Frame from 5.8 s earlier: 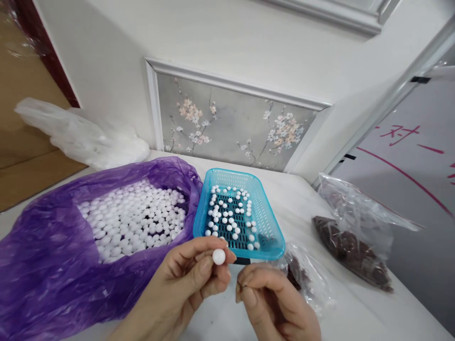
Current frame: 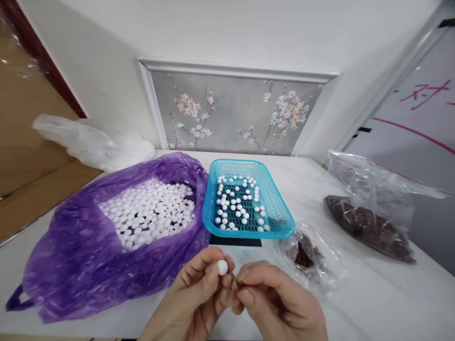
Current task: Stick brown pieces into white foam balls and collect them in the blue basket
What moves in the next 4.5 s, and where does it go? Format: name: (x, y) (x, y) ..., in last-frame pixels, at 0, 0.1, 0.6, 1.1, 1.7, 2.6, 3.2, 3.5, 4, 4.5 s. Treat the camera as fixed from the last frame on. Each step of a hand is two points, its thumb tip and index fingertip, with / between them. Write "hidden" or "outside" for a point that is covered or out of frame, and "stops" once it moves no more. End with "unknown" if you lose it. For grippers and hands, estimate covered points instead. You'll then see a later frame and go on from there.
small brown piece: hidden (234, 277) (228, 276) (226, 269) hidden hidden hidden hidden hidden hidden
white foam ball: hidden hidden hidden hidden hidden hidden hidden (217, 217) (231, 236) (229, 240)
small brown piece: hidden hidden hidden hidden hidden hidden hidden hidden (293, 244) (236, 247)
left hand: (226, 265)/(224, 257) (225, 262)/(224, 264) (219, 265)/(218, 260) (222, 263)/(218, 259) (221, 264)/(216, 260) (186, 207)/(198, 206) (189, 209)/(195, 210) (216, 218)/(218, 215) (234, 236)/(234, 231) (230, 239)/(233, 234)

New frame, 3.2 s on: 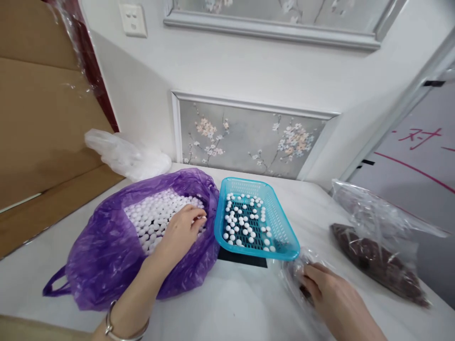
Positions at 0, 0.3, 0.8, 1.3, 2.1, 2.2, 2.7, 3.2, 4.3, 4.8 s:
white foam ball: hidden (231, 229) (244, 246) (242, 250) (244, 250) (246, 252) (246, 253) (242, 245) hidden hidden
small brown piece: hidden hidden (299, 262) (249, 256) (248, 256) (248, 258) (246, 254) (243, 250) hidden hidden
left hand: (205, 219)/(210, 221) (231, 229)/(232, 227) (248, 246)/(247, 242) (244, 249)/(245, 245) (247, 250)/(246, 250) (248, 251)/(248, 252) (249, 252)/(251, 253) (243, 244)/(246, 248) (223, 220)/(234, 213) (182, 233)/(192, 233)
right hand: (305, 272)/(303, 290) (311, 270)/(301, 282) (302, 266)/(302, 268) (252, 259)/(253, 261) (250, 255)/(252, 261) (249, 256)/(252, 263) (248, 255)/(256, 259) (247, 256)/(254, 254) (312, 280)/(305, 289) unknown

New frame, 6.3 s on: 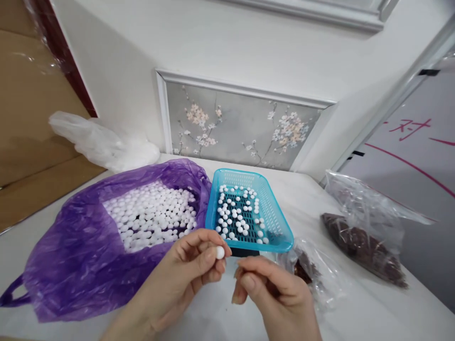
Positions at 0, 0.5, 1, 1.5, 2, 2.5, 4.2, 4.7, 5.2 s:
white foam ball: (220, 252) (223, 255) (225, 259) (226, 262) (227, 264) (228, 268) hidden hidden hidden
small brown piece: (240, 272) (237, 268) (231, 266) (230, 268) (231, 270) hidden hidden hidden hidden
white foam ball: hidden hidden hidden hidden hidden hidden hidden (165, 225) (228, 246)
left hand: (221, 249)/(223, 250) (225, 255)/(229, 255) (227, 257)/(231, 260) (226, 264)/(226, 263) (228, 268)/(228, 266) (230, 271)/(231, 266) (176, 223)/(189, 221) (164, 225)/(171, 227) (232, 247)/(233, 243)
right hand: (244, 275)/(243, 267) (240, 269)/(239, 270) (235, 271)/(235, 270) (231, 269)/(233, 275) (233, 274)/(235, 271) (233, 273)/(235, 274) (299, 276)/(295, 287) (302, 270)/(299, 279) (307, 262)/(299, 266)

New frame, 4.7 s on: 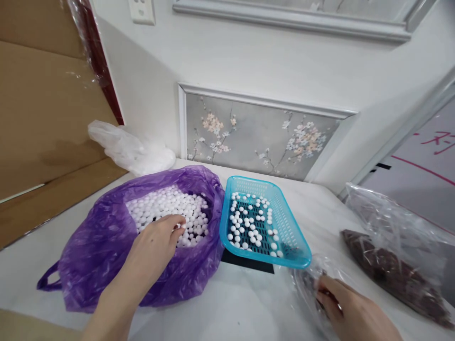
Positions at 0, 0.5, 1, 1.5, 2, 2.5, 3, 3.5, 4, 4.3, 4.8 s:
white foam ball: (183, 226) (246, 253) (259, 265) (254, 267) (256, 270) (260, 272) (254, 264) (258, 268) stops
small brown piece: hidden hidden (290, 283) (258, 276) (258, 278) (257, 275) (257, 272) (264, 275) (263, 274) hidden hidden
left hand: (182, 227)/(187, 229) (250, 255)/(251, 251) (261, 265)/(263, 262) (258, 264)/(259, 267) (256, 269)/(257, 271) (263, 272)/(263, 274) (255, 264)/(254, 264) (263, 267)/(262, 268) (264, 272)/(263, 271) (259, 274)/(261, 270) (259, 274)/(261, 271)
right hand: (321, 289)/(318, 298) (328, 280)/(318, 284) (296, 289)/(298, 292) (259, 276)/(265, 282) (259, 276)/(266, 283) (260, 272)/(268, 277) (259, 283)/(263, 271) (269, 278)/(269, 276) (266, 279)/(266, 284) (265, 281)/(266, 285) (261, 273)/(267, 278)

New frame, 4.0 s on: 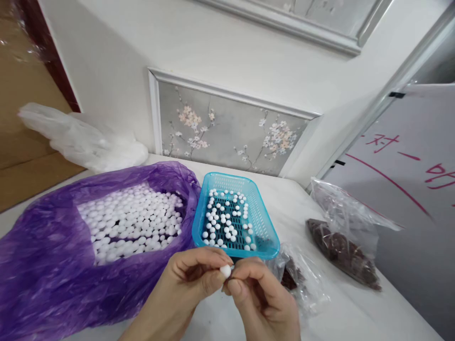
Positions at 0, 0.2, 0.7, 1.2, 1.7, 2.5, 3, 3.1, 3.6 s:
white foam ball: hidden hidden hidden hidden hidden hidden (153, 223) (172, 223) (222, 265)
left hand: (230, 274)/(228, 273) (225, 276)/(226, 273) (225, 277)/(226, 274) (219, 261)/(222, 259) (225, 277)/(229, 273) (172, 222)/(188, 219) (153, 225)/(163, 221) (172, 227)/(178, 221) (222, 263)/(224, 257)
right hand: (233, 280)/(232, 286) (231, 283)/(232, 287) (227, 275)/(234, 279) (244, 280)/(241, 279) (298, 271)/(287, 277) unknown

